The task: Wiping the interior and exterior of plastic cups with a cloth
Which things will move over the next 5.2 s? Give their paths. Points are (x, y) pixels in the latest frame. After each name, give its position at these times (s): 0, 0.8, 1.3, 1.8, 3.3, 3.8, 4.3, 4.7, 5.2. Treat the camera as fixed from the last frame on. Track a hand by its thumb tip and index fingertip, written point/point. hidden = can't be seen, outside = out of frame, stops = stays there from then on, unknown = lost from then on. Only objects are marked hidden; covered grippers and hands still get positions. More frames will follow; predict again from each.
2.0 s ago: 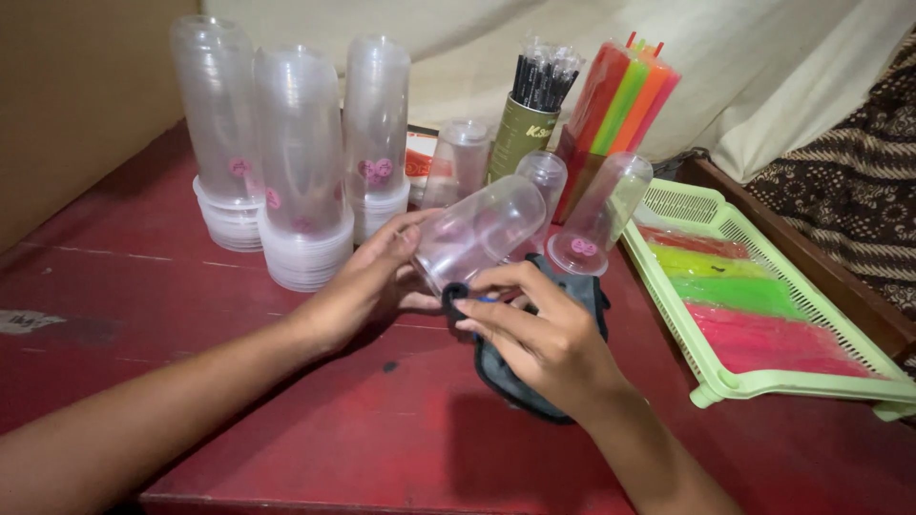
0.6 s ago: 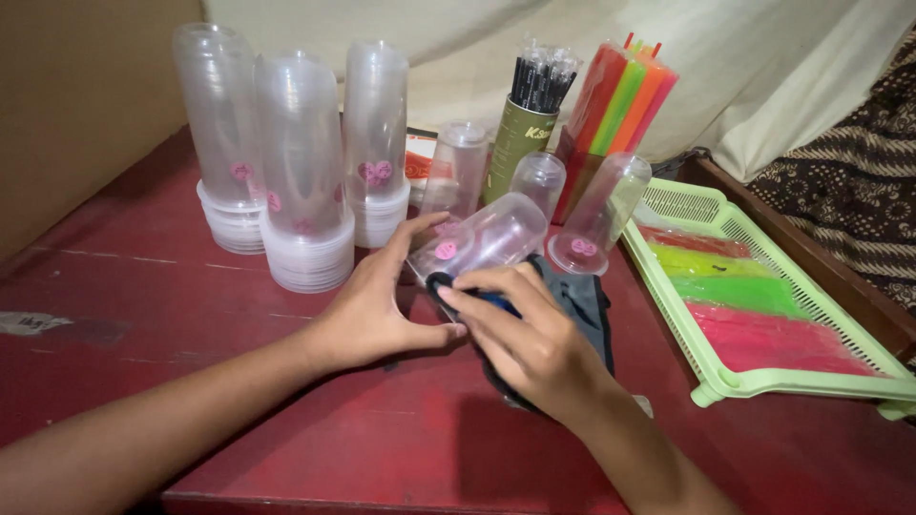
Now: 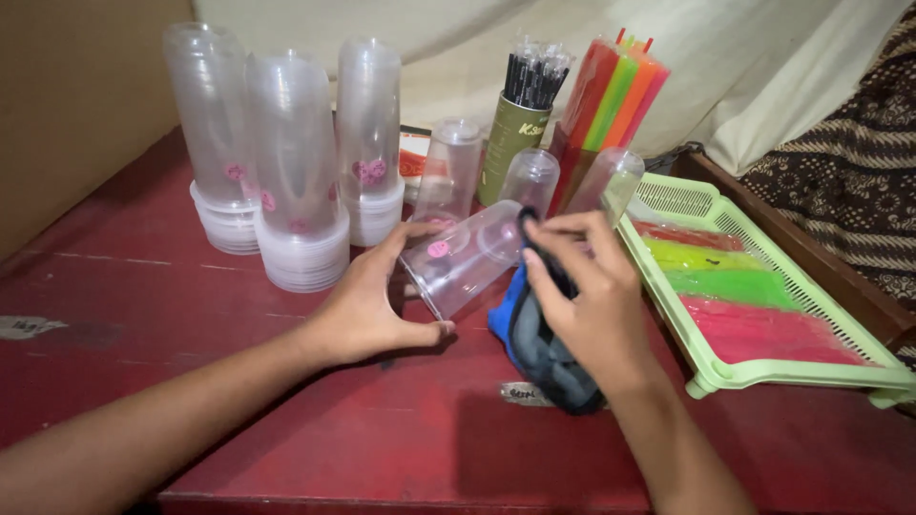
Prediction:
clear plastic cup with pink sticker: (465, 257) (477, 276) (481, 253) (481, 213) (516, 204) (516, 201) (482, 213) (514, 201) (514, 201)
blue and grey cloth: (541, 332) (534, 332) (569, 322) (522, 351) stops
tall stack of clear plastic cups: (298, 175) (298, 175) (298, 175) (298, 175) (298, 175) (298, 175) (298, 175) (298, 175) (386, 191)
left hand: (454, 336)/(448, 229) (445, 348)/(467, 240) (447, 334)/(452, 231) (453, 295)/(447, 218) (446, 364)/(505, 351) (442, 358)/(492, 349) (442, 361)/(454, 335) (326, 160)/(271, 99) (416, 224)/(415, 150)
right hand: (525, 254)/(524, 231) (532, 249)/(532, 231) (461, 323)/(447, 311) (505, 304)/(544, 223) (529, 184)/(539, 149) (524, 185)/(534, 151) (488, 182)/(497, 136) (465, 217)/(481, 201) (492, 190)/(500, 144)

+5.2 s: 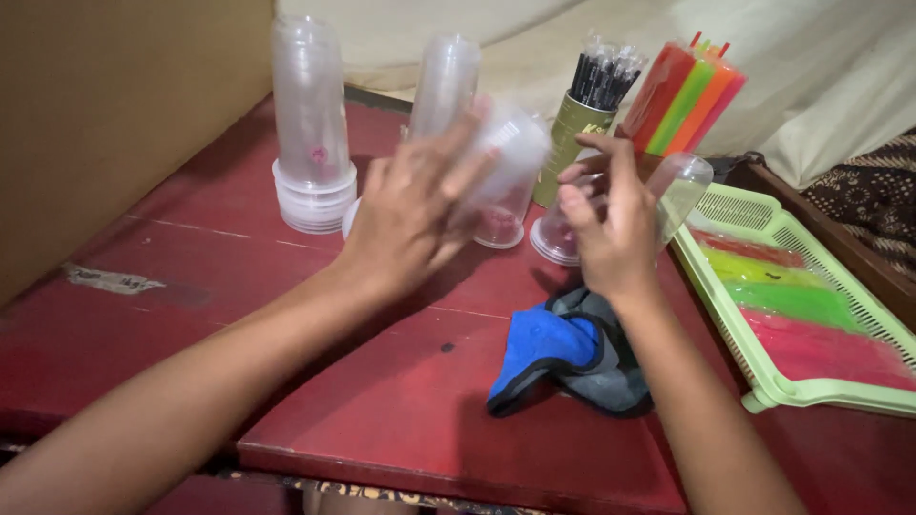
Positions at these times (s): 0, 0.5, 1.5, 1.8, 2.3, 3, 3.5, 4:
tall stack of clear plastic cups: (458, 183) (514, 255) (512, 248) (517, 202) (471, 195) (405, 182) (393, 173) (393, 173)
clear plastic cup with pink sticker: hidden hidden (586, 241) (700, 155) (647, 175) (624, 173) (560, 200) (536, 223)
left hand: (485, 218)/(498, 145) (494, 314)/(507, 188) (479, 300)/(468, 222) (489, 267)/(472, 206) (487, 264)/(440, 210) (415, 263)/(358, 232) (387, 327)/(369, 332) (503, 269)/(498, 206)
right hand: (571, 188)/(578, 144) (579, 246)/(551, 237) (607, 290)/(583, 210) (691, 217)/(703, 141) (677, 195)/(667, 181) (664, 195)/(629, 188) (619, 203)/(599, 202) (584, 218)/(542, 242)

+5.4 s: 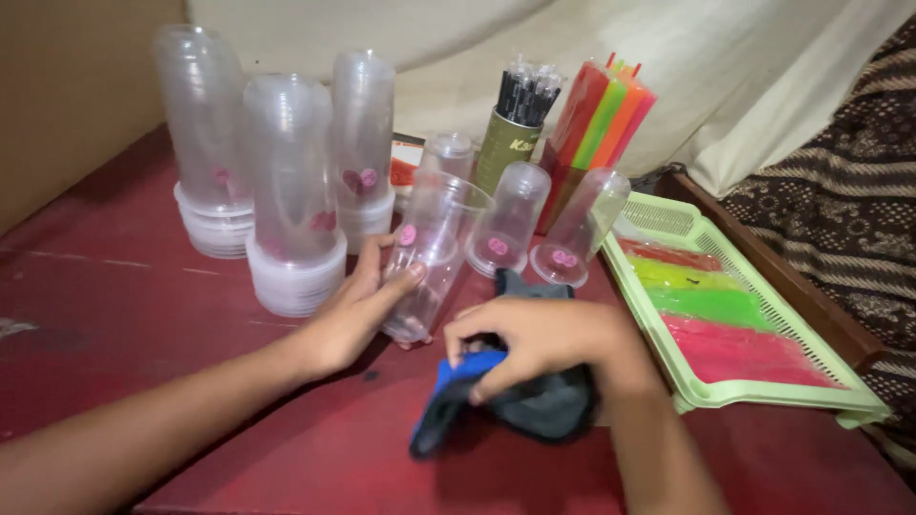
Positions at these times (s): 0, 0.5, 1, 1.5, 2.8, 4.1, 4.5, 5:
blue and grey cloth: (512, 381) (625, 339) (558, 397) (555, 366) (567, 363) (567, 377) (542, 388) (553, 387)
clear plastic cup with pink sticker: (429, 257) (433, 250) (462, 257) (462, 251) (472, 272) (476, 281) (463, 255) (457, 274)
left hand: (418, 266)/(408, 242) (413, 271)/(414, 227) (434, 295)/(430, 245) (434, 303)/(446, 260) (431, 320)/(459, 278) (440, 332)/(465, 293) (436, 311)/(447, 257) (427, 309)/(460, 272)
right hand: (476, 404)/(475, 368) (596, 261)/(562, 219) (479, 333)/(478, 292) (522, 259)/(533, 251) (546, 248)/(542, 225) (542, 263)/(540, 238) (490, 304)/(492, 270) (518, 275)/(511, 250)

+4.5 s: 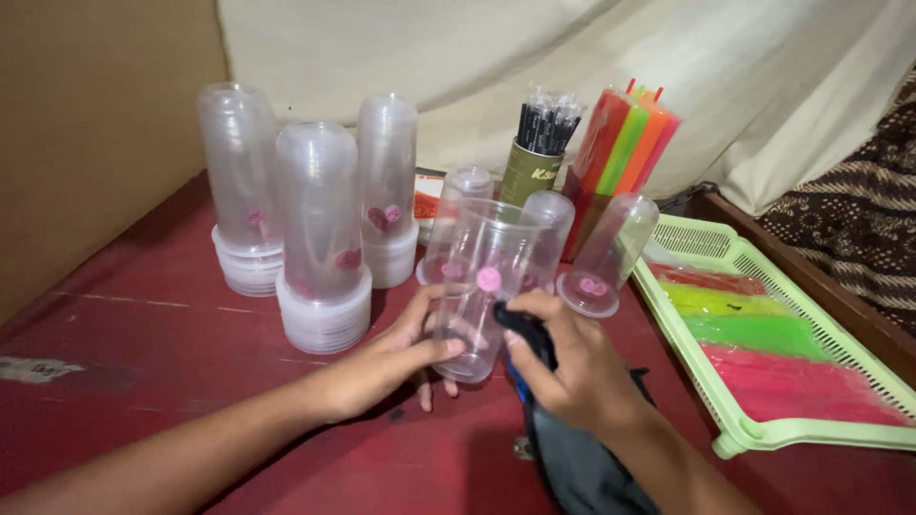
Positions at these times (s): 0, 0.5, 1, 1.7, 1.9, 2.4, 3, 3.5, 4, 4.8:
blue and grey cloth: (572, 429) (585, 427) (582, 432) (585, 457) (584, 445) (597, 405) (580, 444) (580, 436) (591, 402) (587, 448)
clear plastic cup with pink sticker: (484, 290) (479, 310) (475, 297) (486, 281) (495, 291) (506, 322) (486, 279) (493, 289) (499, 314) (496, 299)
left hand: (458, 350)/(469, 293) (450, 348)/(482, 308) (457, 351)/(478, 309) (463, 345)/(460, 282) (464, 349)/(466, 292) (472, 378)/(487, 327) (455, 336)/(466, 289) (458, 346)/(466, 296) (469, 382)/(478, 316) (479, 411)/(478, 293)
right hand: (514, 340)/(514, 305) (542, 310)/(532, 285) (519, 318)/(511, 296) (490, 370)/(470, 365) (507, 344)/(492, 330) (582, 283)/(581, 270) (495, 363)/(478, 350) (501, 350)/(487, 335) (560, 292)/(551, 269) (495, 398)/(473, 382)

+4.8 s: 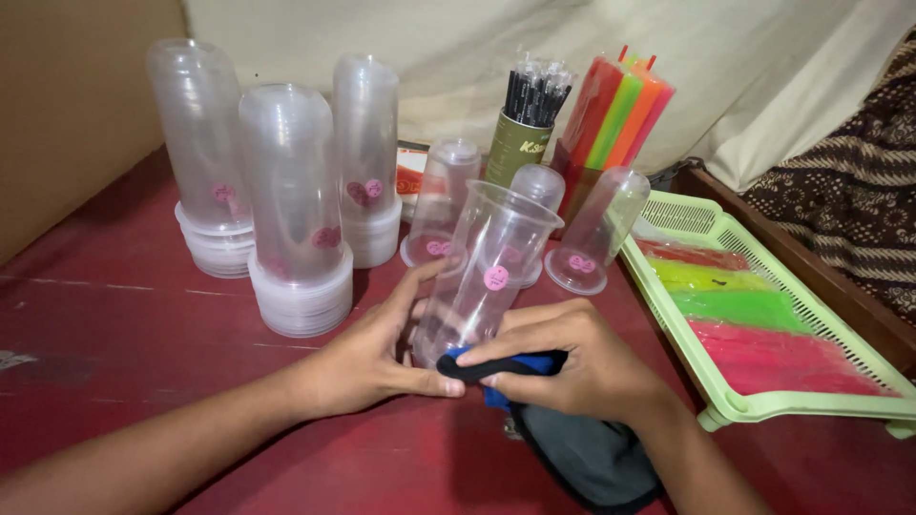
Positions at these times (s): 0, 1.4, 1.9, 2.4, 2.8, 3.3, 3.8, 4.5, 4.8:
blue and grey cloth: (575, 429) (577, 369) (567, 402) (574, 425) (572, 371) stops
clear plastic cup with pink sticker: (482, 278) (480, 283) (481, 291) (478, 269) (484, 298) (485, 294) (478, 281) stops
left hand: (465, 393)/(463, 271) (457, 388)/(478, 285) (458, 398)/(479, 278) (456, 381)/(456, 242) (453, 401)/(477, 270) (458, 400)/(483, 296) (448, 376)/(477, 274) (444, 386)/(467, 273) (446, 388)/(458, 261)
right hand: (481, 380)/(458, 364) (550, 269)/(540, 244) (499, 328)/(478, 304) (465, 367)/(441, 357) (558, 265)/(543, 244) (575, 265)/(573, 249) (563, 268)/(575, 262) (558, 257)/(566, 245) (565, 255)/(573, 244)

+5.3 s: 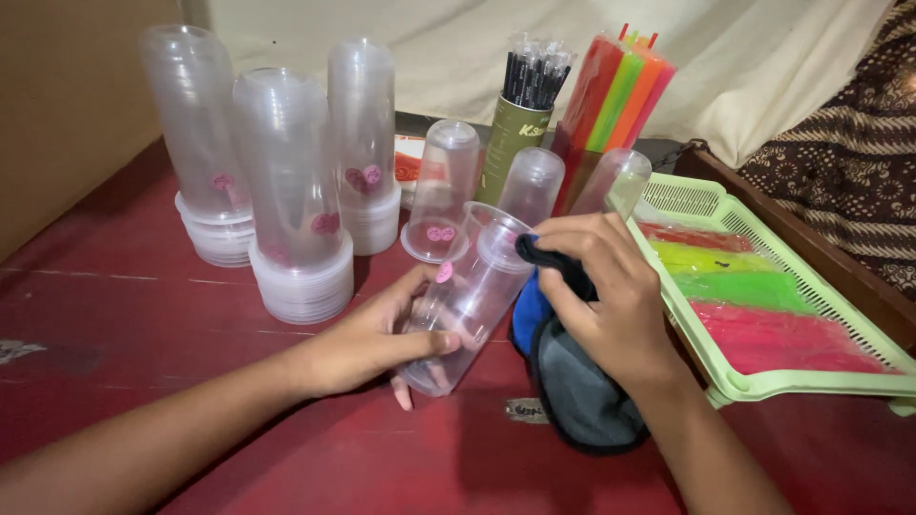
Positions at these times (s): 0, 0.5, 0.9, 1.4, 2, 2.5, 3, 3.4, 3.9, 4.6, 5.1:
clear plastic cup with pink sticker: (464, 298) (454, 297) (459, 293) (456, 291) (452, 294) (446, 287) (457, 279) (457, 277) (458, 273) (456, 300) (461, 272)
left hand: (455, 342)/(469, 290) (425, 319)/(480, 291) (419, 310)/(469, 263) (457, 360)/(450, 252) (454, 350)/(466, 268) (427, 315)/(441, 253) (459, 342)/(447, 220) (455, 343)/(439, 222) (455, 324)/(443, 234) (443, 302)/(472, 274) (460, 332)/(451, 233)

